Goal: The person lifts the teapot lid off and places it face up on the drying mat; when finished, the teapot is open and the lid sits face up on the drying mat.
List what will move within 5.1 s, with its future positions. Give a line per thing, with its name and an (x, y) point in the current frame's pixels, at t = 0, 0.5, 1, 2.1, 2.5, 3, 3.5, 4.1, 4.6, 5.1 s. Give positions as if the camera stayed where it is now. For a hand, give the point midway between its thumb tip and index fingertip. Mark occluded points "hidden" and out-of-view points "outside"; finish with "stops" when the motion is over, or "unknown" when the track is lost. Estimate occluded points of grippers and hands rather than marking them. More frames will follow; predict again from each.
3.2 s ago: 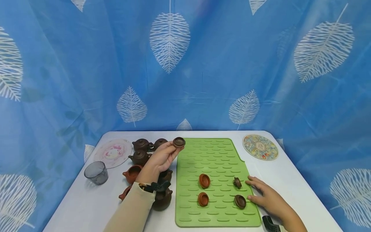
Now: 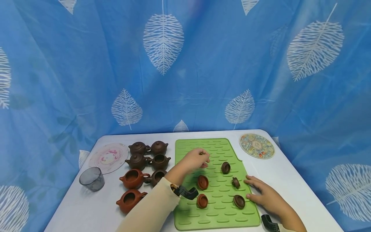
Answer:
dark brown teapot lid: (137, 158) (137, 158) (137, 158) (138, 158) (137, 159) (133, 153) (140, 152) (146, 150) (167, 148) (189, 152)
left hand: (211, 157) (193, 150) (177, 151) (139, 156) (138, 157) (132, 150) (139, 154) (147, 152) (167, 149) (189, 153)

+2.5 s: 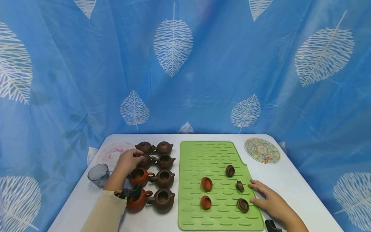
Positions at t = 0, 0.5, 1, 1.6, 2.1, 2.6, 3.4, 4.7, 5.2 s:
dark brown teapot lid: (143, 158) (139, 152) (147, 152) (153, 150) (173, 148) (195, 153) (205, 167) stops
left hand: (144, 156) (139, 149) (146, 153) (153, 151) (173, 149) (194, 155) (204, 167) (179, 145) (165, 144)

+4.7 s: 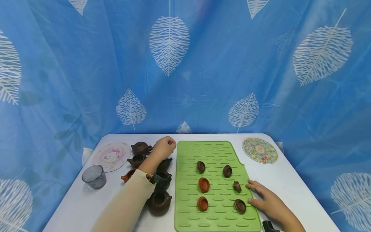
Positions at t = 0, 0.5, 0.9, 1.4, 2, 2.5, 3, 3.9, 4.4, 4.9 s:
dark brown teapot lid: hidden (161, 144) (161, 144) (161, 143) (160, 139) (171, 136) (192, 137) (224, 152) (223, 154) (222, 157)
left hand: (176, 146) (161, 145) (162, 144) (160, 143) (159, 141) (171, 137) (192, 138) (223, 152) unknown

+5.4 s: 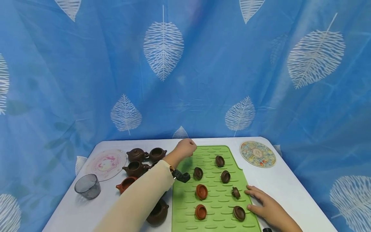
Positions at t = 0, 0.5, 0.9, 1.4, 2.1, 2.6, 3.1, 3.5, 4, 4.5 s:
small dark brown teapot lid: (136, 152) (136, 152) (136, 152) (136, 152) (136, 151) (140, 144) (145, 140) (154, 140) (176, 140) (195, 155)
left hand: (195, 149) (174, 144) (151, 143) (134, 149) (135, 152) (138, 144) (146, 142) (155, 142) (178, 142) (195, 156)

